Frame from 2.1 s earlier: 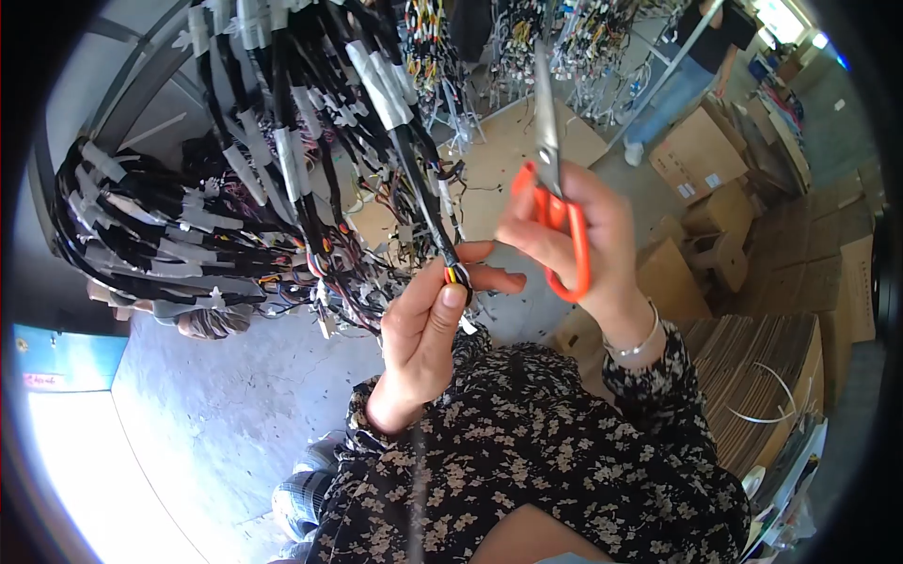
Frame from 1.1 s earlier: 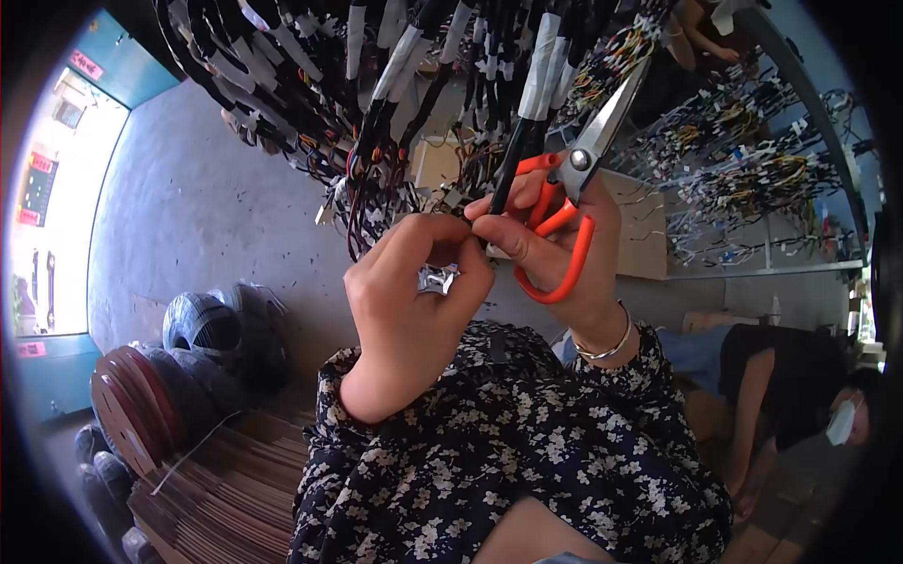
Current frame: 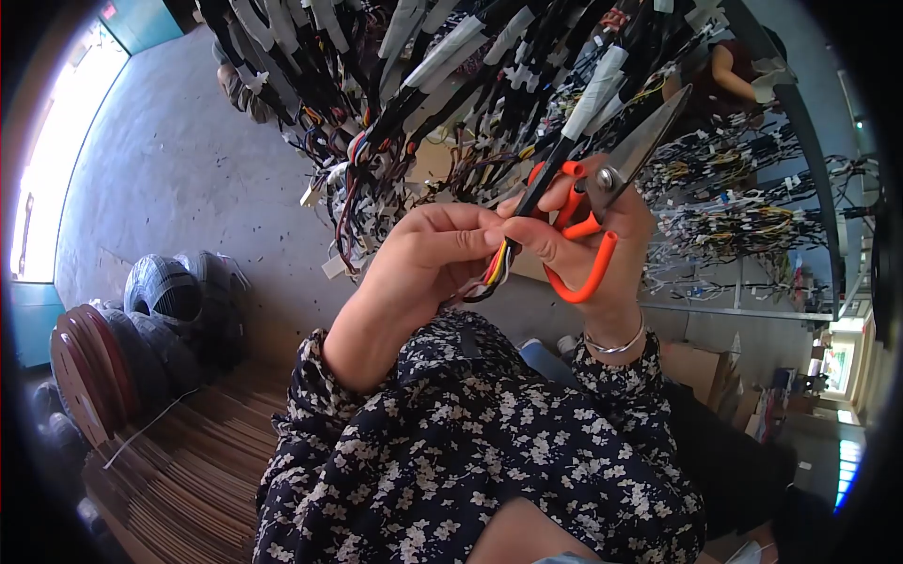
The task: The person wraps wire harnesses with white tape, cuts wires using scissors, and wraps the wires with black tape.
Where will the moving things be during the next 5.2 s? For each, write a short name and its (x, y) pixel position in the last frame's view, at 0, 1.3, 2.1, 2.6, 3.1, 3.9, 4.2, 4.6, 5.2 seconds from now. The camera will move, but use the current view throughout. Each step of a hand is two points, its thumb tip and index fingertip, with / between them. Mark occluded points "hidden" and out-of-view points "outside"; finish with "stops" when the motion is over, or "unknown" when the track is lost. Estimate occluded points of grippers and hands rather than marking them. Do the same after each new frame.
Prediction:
orange-handled scissors: (595, 195) (547, 264) (702, 273) (669, 196) (642, 230) (647, 272) (650, 251) (614, 229) (615, 253)
black wire harness with white tape: (557, 155) (566, 163) (614, 157) (626, 154) (623, 161) (628, 169) (625, 169) (595, 161) (612, 165)
left hand: (492, 229)/(509, 233) (529, 264)/(551, 254) (583, 243)/(586, 227) (559, 198)/(571, 209) (561, 202)/(583, 199) (575, 235)/(581, 205) (575, 236)/(590, 203) (558, 230)/(572, 203) (594, 216)/(583, 241)
right hand: (510, 233)/(544, 202) (562, 259)/(582, 241) (640, 239)/(663, 238) (603, 195)/(630, 191) (597, 225)/(621, 206) (602, 251)/(631, 247) (608, 243)/(630, 225) (595, 243)/(617, 214) (599, 259)/(628, 239)

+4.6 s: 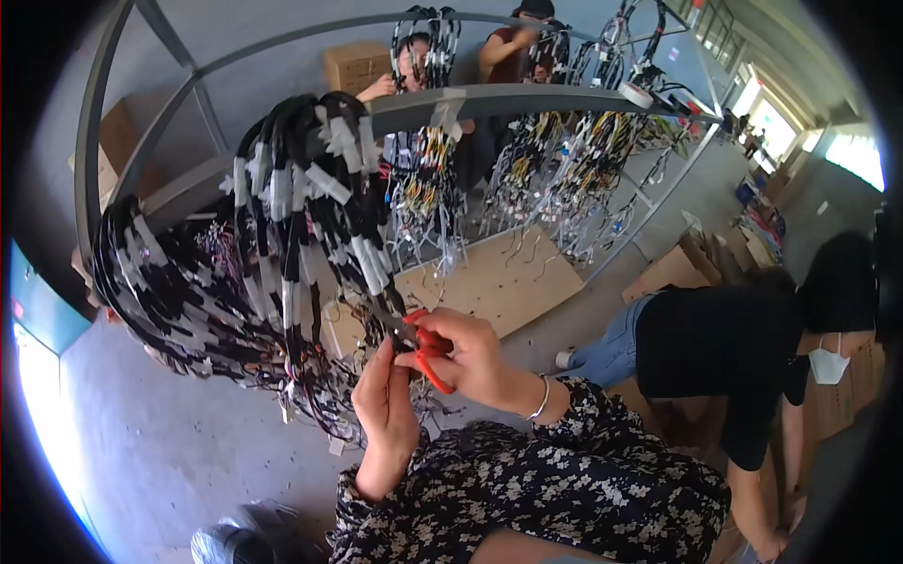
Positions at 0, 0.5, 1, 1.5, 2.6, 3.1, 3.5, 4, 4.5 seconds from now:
orange-handled scissors: (415, 340) (426, 353) (451, 325) (476, 346) (472, 382) (646, 423) (667, 506) outside outside
black wire harness with white tape: (381, 303) (380, 308) (397, 295) (383, 298) (395, 294) hidden hidden hidden (427, 206)
left hand: (394, 364)/(391, 340) (390, 351)/(406, 362) (401, 343)/(410, 363) (376, 350)/(419, 360) (435, 353)/(438, 338) unknown
right hand: (409, 360)/(410, 329) (425, 362)/(422, 342) (423, 328)/(432, 323) (468, 358)/(474, 347) (464, 388)/(469, 364) (644, 439)/(653, 427) unknown

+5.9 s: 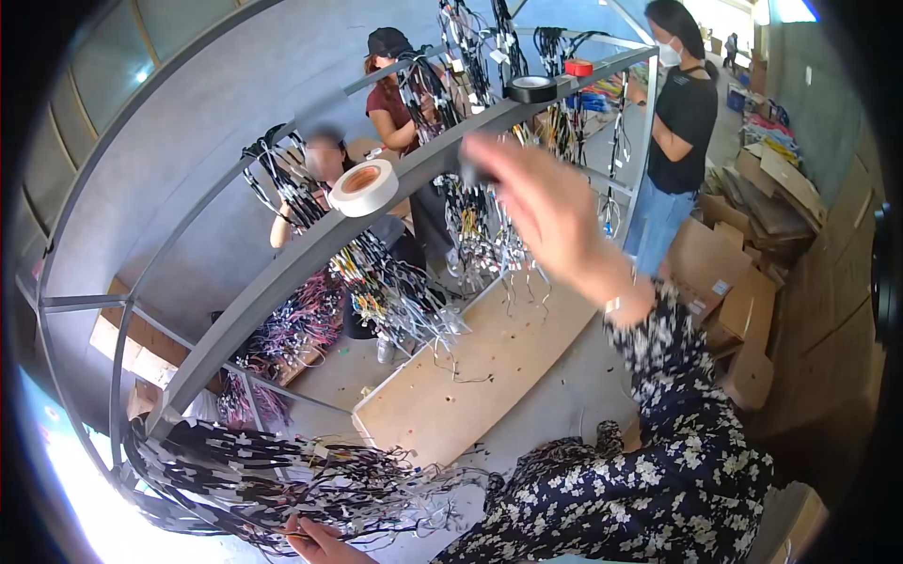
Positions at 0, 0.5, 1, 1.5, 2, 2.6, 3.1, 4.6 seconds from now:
black wire harness with white tape: (247, 526) (278, 522) (290, 505) (294, 506) (302, 511) (305, 501) (309, 525) (307, 508)
thin black tape roll: (476, 161) (362, 511) (374, 526) (361, 529) (376, 530) (396, 535) (412, 526) (375, 557)
left hand: (299, 522)/(294, 516) (363, 527)/(340, 517) (374, 540)/(360, 535) (366, 540)/(334, 531) (383, 547)/(361, 545) (381, 548)/(370, 548) (382, 544)/(381, 543) outside/(360, 562)
right hand: (501, 194)/(481, 151) (364, 521)/(344, 508) (385, 531)/(366, 521) (375, 531)/(371, 528) (402, 549)/(392, 533) (421, 554)/(371, 530) (432, 547)/(391, 534) outside/(368, 559)

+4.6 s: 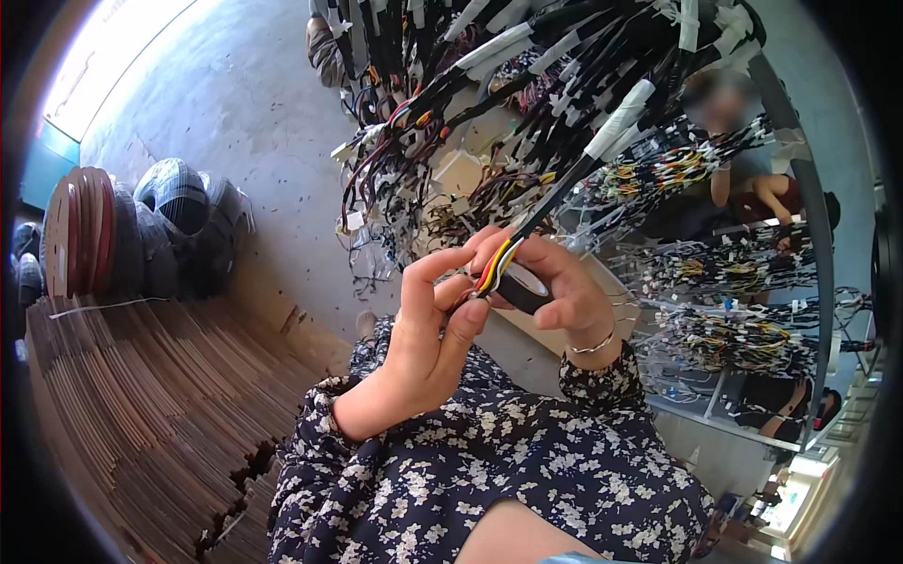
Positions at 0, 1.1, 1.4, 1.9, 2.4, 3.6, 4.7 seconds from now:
black wire harness with white tape: (576, 172) (557, 169) (548, 165) (551, 161) (555, 165) (561, 168) (547, 167)
thin black tape roll: (521, 286) (529, 326) (442, 312) (459, 296) hidden (462, 302) hidden
left hand: (480, 303)/(464, 250) (469, 293)/(469, 276) (471, 300)/(454, 274) (453, 245)/(455, 287) (475, 298)/(478, 286) (466, 249)/(494, 284) (466, 272)/(485, 289)
right hand: (546, 325)/(478, 262) (517, 372)/(498, 284) (501, 359)/(466, 283) (499, 267)/(475, 204) (499, 291)/(487, 267) (487, 287)/(470, 246) (484, 282)/(476, 254)

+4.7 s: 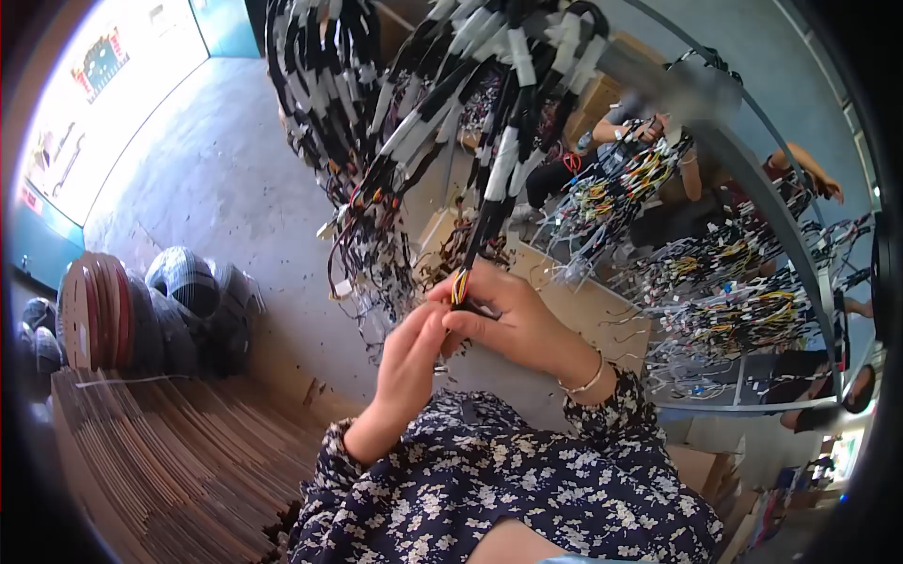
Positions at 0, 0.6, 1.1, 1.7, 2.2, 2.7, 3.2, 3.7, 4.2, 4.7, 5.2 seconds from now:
black wire harness with white tape: (487, 216) (426, 170) (445, 178) (470, 188) (414, 192) (415, 201) (418, 210) (415, 201) (447, 233) (419, 216) (450, 182)
thin black tape roll: hidden hidden outside (687, 454) (832, 312) (847, 331) (830, 316) (743, 257) hidden hidden hidden
thick black tape roll: hidden hidden hidden (834, 335) (834, 335) (834, 335) (834, 335) (834, 335) (834, 335) (834, 335) (772, 316)
left hand: (437, 315)/(459, 327) (440, 250)/(442, 243) (483, 279)/(497, 293) (447, 264)/(470, 270) (420, 263)/(436, 261) (439, 287)/(443, 269) (439, 293)/(440, 270) (425, 279)/(440, 282) (466, 310)/(480, 312) (441, 295)/(449, 280) (448, 246)/(459, 231)
right hand: (450, 320)/(444, 300) (392, 438)/(414, 428) outside (709, 462)/(703, 451) (827, 296)/(838, 306) (840, 319)/(847, 334) (819, 321)/(835, 314) (750, 258)/(745, 260) (737, 229)/(738, 230) (729, 227)/(727, 227) (817, 309)/(826, 301)

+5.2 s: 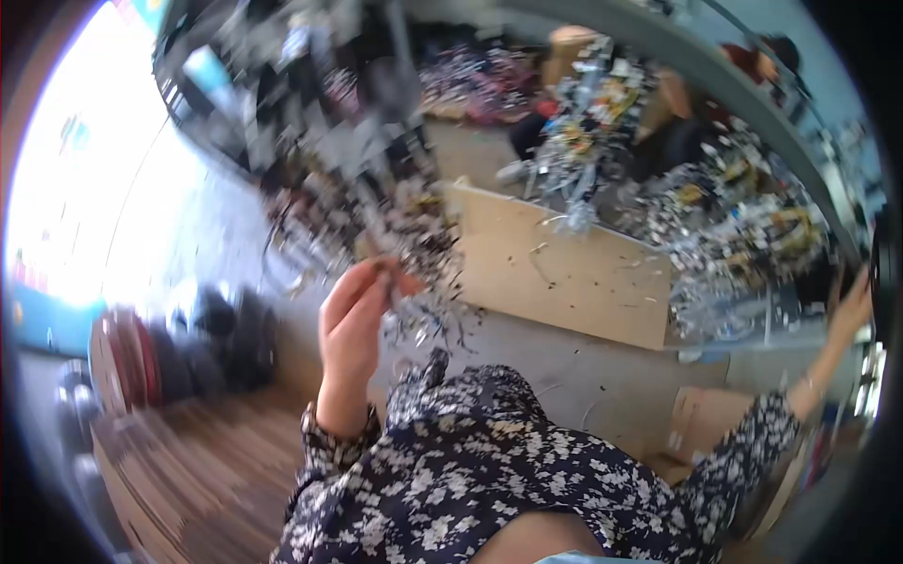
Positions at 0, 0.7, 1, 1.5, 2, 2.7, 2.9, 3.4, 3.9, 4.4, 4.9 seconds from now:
black wire harness with white tape: (360, 204) (385, 191) (389, 191) (375, 191) (350, 192) (354, 193) (358, 193) (386, 187) (388, 181) (389, 184) (406, 183)
thick black tape roll: (822, 322) (451, 306) (400, 310) (340, 266) (294, 265) (312, 272) (325, 280) (343, 291) (260, 241) (349, 255) (362, 278)
left hand: (373, 287)/(387, 261) (443, 348)/(408, 305) (400, 333)/(384, 318) (338, 306)/(340, 285) (317, 303)/(306, 266) (322, 300)/(317, 265) (326, 291)/(313, 256) (342, 272)/(360, 261) (359, 266)/(367, 252) (350, 244)/(376, 285) (377, 277)/(377, 270)
right hand: (863, 272)/(871, 262) (459, 370)/(484, 331) (422, 374)/(427, 323) (366, 322)/(366, 235) (339, 305)/(320, 225) (354, 310)/(330, 232) (359, 321)/(347, 250) (365, 318)/(368, 253) (357, 306)/(356, 259) (372, 278)/(354, 230) (364, 298)/(387, 253)

